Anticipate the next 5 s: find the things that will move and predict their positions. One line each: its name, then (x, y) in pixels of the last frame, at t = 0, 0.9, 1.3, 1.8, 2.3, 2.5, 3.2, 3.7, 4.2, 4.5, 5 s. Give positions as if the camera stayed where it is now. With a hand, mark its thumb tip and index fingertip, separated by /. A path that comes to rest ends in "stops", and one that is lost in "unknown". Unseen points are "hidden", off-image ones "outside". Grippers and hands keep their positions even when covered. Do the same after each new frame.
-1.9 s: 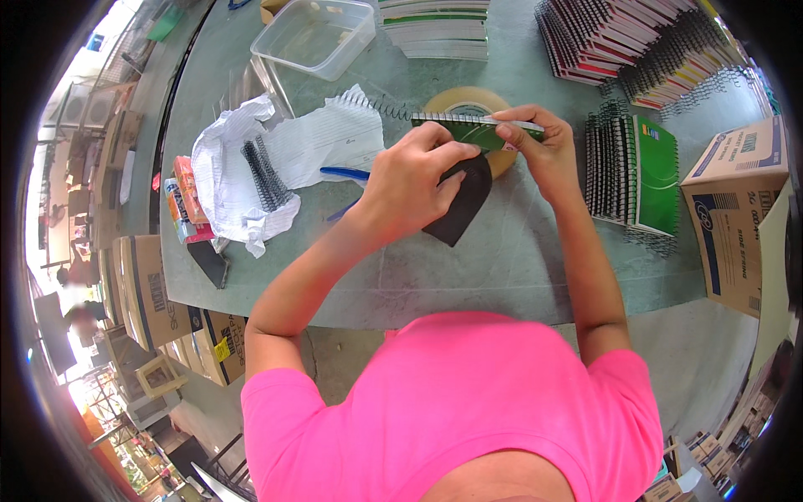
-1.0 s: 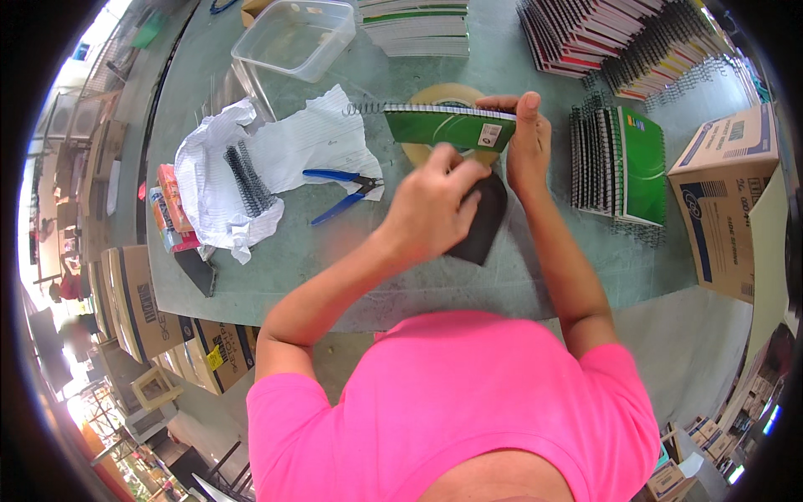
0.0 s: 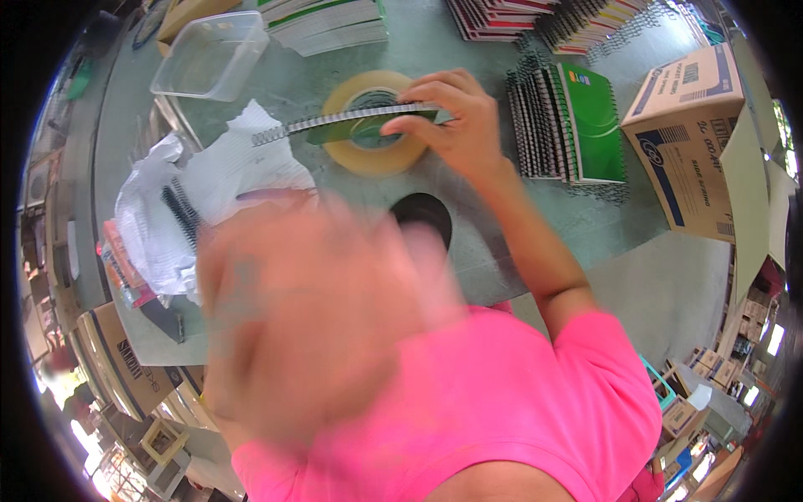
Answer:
green notebook: (364, 124) (405, 114) (384, 110) (370, 115) (397, 100) (443, 179) (600, 129) stops
green notebook: outside outside outside outside outside outside outside outside outside outside (329, 117)
black spiral coil: (345, 117) (404, 102) (370, 99) (360, 102) (383, 86) (435, 136) (561, 124) (574, 122) (575, 130) stops
left hand: (412, 247)/(428, 198) (398, 112)/(393, 85) (425, 108)/(428, 81) (440, 117)/(445, 103) (354, 116)/(357, 94) (397, 134)/(411, 105) (423, 130)/(429, 94) (560, 142)/(551, 89) outside outside (202, 151)/(197, 156)
right hand: (398, 114)/(413, 94) (420, 110)/(407, 94) (422, 111)/(416, 111) (431, 113)/(420, 119) (449, 111)/(464, 79) (465, 121)/(464, 74) (548, 133)/(571, 102) (606, 112)/(613, 96) (642, 138)/(647, 100) (513, 85)/(507, 44) (406, 78)/(425, 74)

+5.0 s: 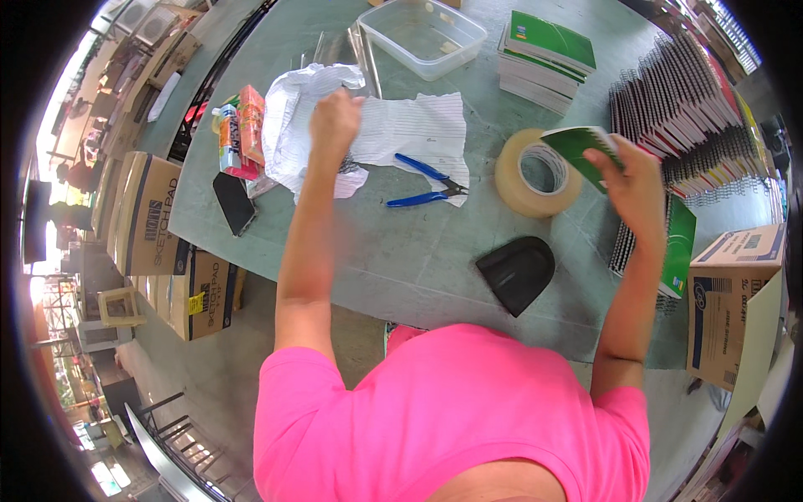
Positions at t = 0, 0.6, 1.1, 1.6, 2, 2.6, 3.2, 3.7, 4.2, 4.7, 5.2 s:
black rubber pad: (517, 274) (517, 274) (517, 274) (517, 274) (517, 274) (527, 287) (522, 215) (545, 208) (545, 235) (522, 254) (522, 254)
green notebook: (582, 153) (544, 150) (562, 157) (562, 158) (561, 159) (563, 160) (568, 169) stops
black spiral coil: hidden (365, 77) (500, 133) (501, 148) (477, 130) (485, 117) (526, 143) (562, 149) (545, 144) (567, 159) (569, 162)
left hand: (371, 101)/(361, 102) (373, 91)/(367, 68) (507, 143)/(506, 125) (511, 137)/(508, 160) (502, 133)/(497, 123) (530, 257)/(543, 233) (519, 176)/(535, 159) (551, 162)/(568, 147) (561, 209)/(570, 194) (559, 166)/(565, 146) (568, 173)/(576, 151)
right hand: (582, 152)/(591, 156) (538, 141)/(541, 130) (542, 149)/(536, 137) (540, 153)/(531, 140) (533, 151)/(534, 135) (569, 160)/(571, 153) (574, 163)/(570, 164) (595, 167)/(575, 163) (606, 171)/(572, 155) (580, 173)/(582, 158) (580, 179)/(576, 167)

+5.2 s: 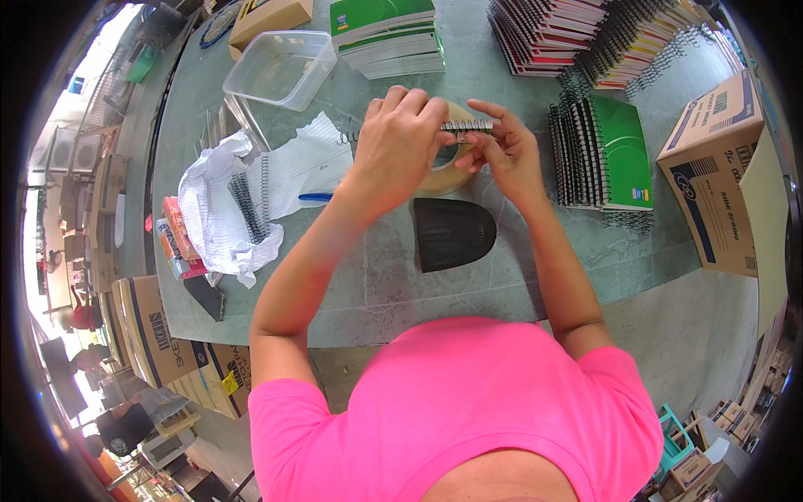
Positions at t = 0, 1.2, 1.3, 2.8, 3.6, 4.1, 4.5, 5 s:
green notebook: (439, 133) (429, 146) (431, 145) (626, 149) stops
green notebook: (381, 14) (381, 14) (381, 14) (438, 8) (460, 112) (423, 131) stops
black spiral coil: (439, 125) (413, 135) (412, 133) (605, 152) stops
black spiral coil: hidden hidden hidden hidden (242, 172) (346, 150) (357, 153) (346, 147)
left hand: (445, 136)/(443, 109) (475, 154)/(484, 137) (478, 150)/(486, 131) (478, 39)/(468, 3) (282, 152)/(275, 151) (353, 162)/(353, 135) (370, 150)/(364, 145) (369, 146)/(363, 137)
right hand: (467, 133)/(460, 122) (472, 155)/(460, 127) (474, 159)/(459, 125) (688, 181)/(694, 152) (453, 117)/(453, 106) (398, 132)/(402, 123) (394, 130)/(389, 123) (398, 139)/(381, 120)

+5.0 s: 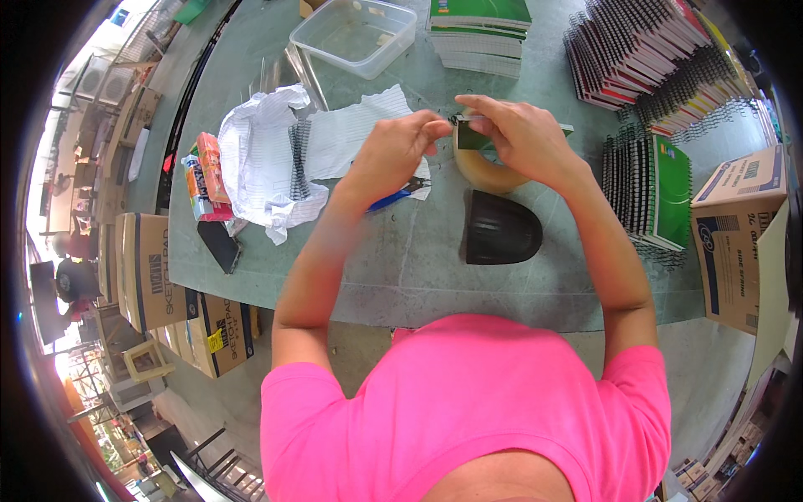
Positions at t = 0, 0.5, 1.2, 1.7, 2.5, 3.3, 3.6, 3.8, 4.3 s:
black rubber pad: (502, 228) (505, 234) (442, 122) (473, 141) (517, 136) (494, 253) stops
green notebook: (497, 133) (501, 130) (512, 132) (520, 140) (542, 150) (514, 151) (491, 141) (491, 140) (490, 153)
black spiral coil: (424, 123) (420, 105) (457, 113) (507, 127) hidden (515, 130) (482, 121) (482, 119) (478, 135)
left hand: (449, 129)/(441, 118) (493, 208)/(495, 190) (447, 130)/(459, 105) (470, 147)/(482, 128) (510, 146)/(521, 124) (520, 142)/(526, 120) (551, 155)/(555, 138) (552, 163)/(556, 145) (541, 164)/(545, 156)
right hand: (476, 130)/(464, 108) (469, 112)/(465, 99) (528, 126)/(522, 121) (527, 136)/(521, 131) (560, 118)/(515, 129) (530, 152)/(523, 141) (533, 155)/(527, 152) (535, 158)/(531, 153) (535, 170)/(533, 162)

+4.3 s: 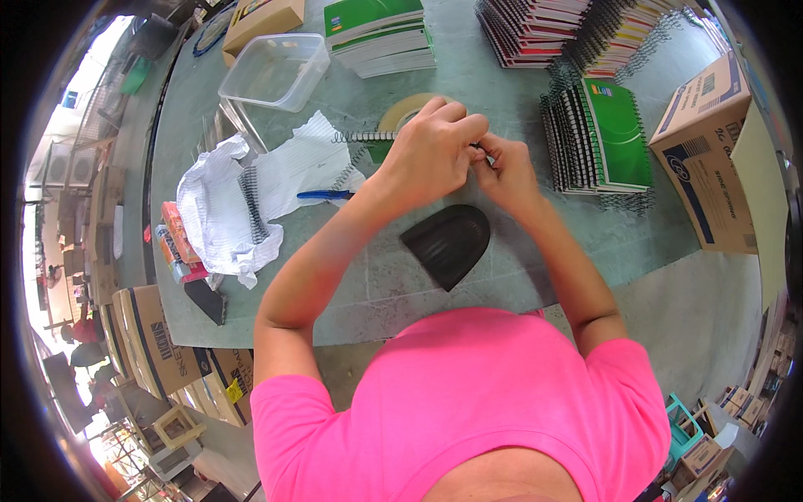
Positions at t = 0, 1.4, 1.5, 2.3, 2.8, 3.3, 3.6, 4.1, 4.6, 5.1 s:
black rubber pad: (448, 245) (448, 245) (448, 245) (448, 245) (448, 245) (448, 245) (448, 245) (448, 245) (350, 142) (373, 158)
green notebook: (414, 149) (618, 127) stops
green notebook: (373, 14) (379, 4) (381, 6) (409, 114) (413, 131) (412, 127) (411, 132) (408, 128) (428, 128) (421, 135)
black spiral coil: (394, 137) (591, 125) (597, 133) stops
black spiral coil: (360, 154) (360, 154) (360, 154) (368, 142) (364, 155) (357, 148) (346, 133) (326, 142) (360, 132) (401, 122)
left hand: (466, 145)/(467, 135) (357, 25)/(354, 8) (362, 28)/(357, 9) (368, 139)/(358, 135) (364, 158)/(367, 142) (369, 137)/(368, 143) (355, 126)/(362, 135) (364, 144)/(351, 133) (367, 151)/(366, 119) (360, 160)/(364, 133)
right hand: (468, 152)/(465, 145) (599, 181)/(609, 153) (602, 178)/(611, 152) (415, 117)/(420, 102) (395, 136)/(400, 125) (391, 127)/(389, 119) (396, 130)/(392, 127) (386, 124)/(383, 109) (446, 120)/(441, 114) (438, 122)/(433, 116)

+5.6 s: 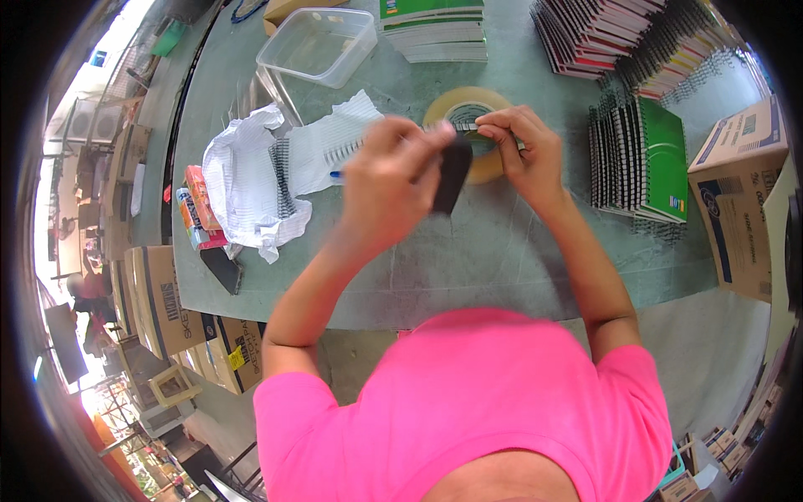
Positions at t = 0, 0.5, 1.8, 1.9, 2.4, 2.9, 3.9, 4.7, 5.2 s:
black rubber pad: (448, 173) (475, 173) (479, 239) stops
green notebook: (469, 129) (478, 125) (486, 125) (485, 127) (486, 131) (462, 127) (682, 157) stops
black spiral coil: (395, 133) (441, 120) (466, 118) (474, 110) (464, 113) (448, 111) (702, 167) stops
left hand: (423, 147)/(435, 120) (455, 137)/(466, 115) (483, 122)/(486, 98) (480, 123)/(481, 99) (500, 121)/(493, 101) (516, 133)/(522, 119) (653, 164)/(676, 159) outside (497, 466)/(571, 473)
right hand: (488, 123)/(484, 118) (506, 108)/(493, 92) (506, 121)/(493, 113) (508, 119)/(494, 108) (505, 126)/(496, 124) (508, 132)/(499, 129) (540, 187)/(528, 174) (655, 228)/(657, 202) (689, 201)/(691, 184)

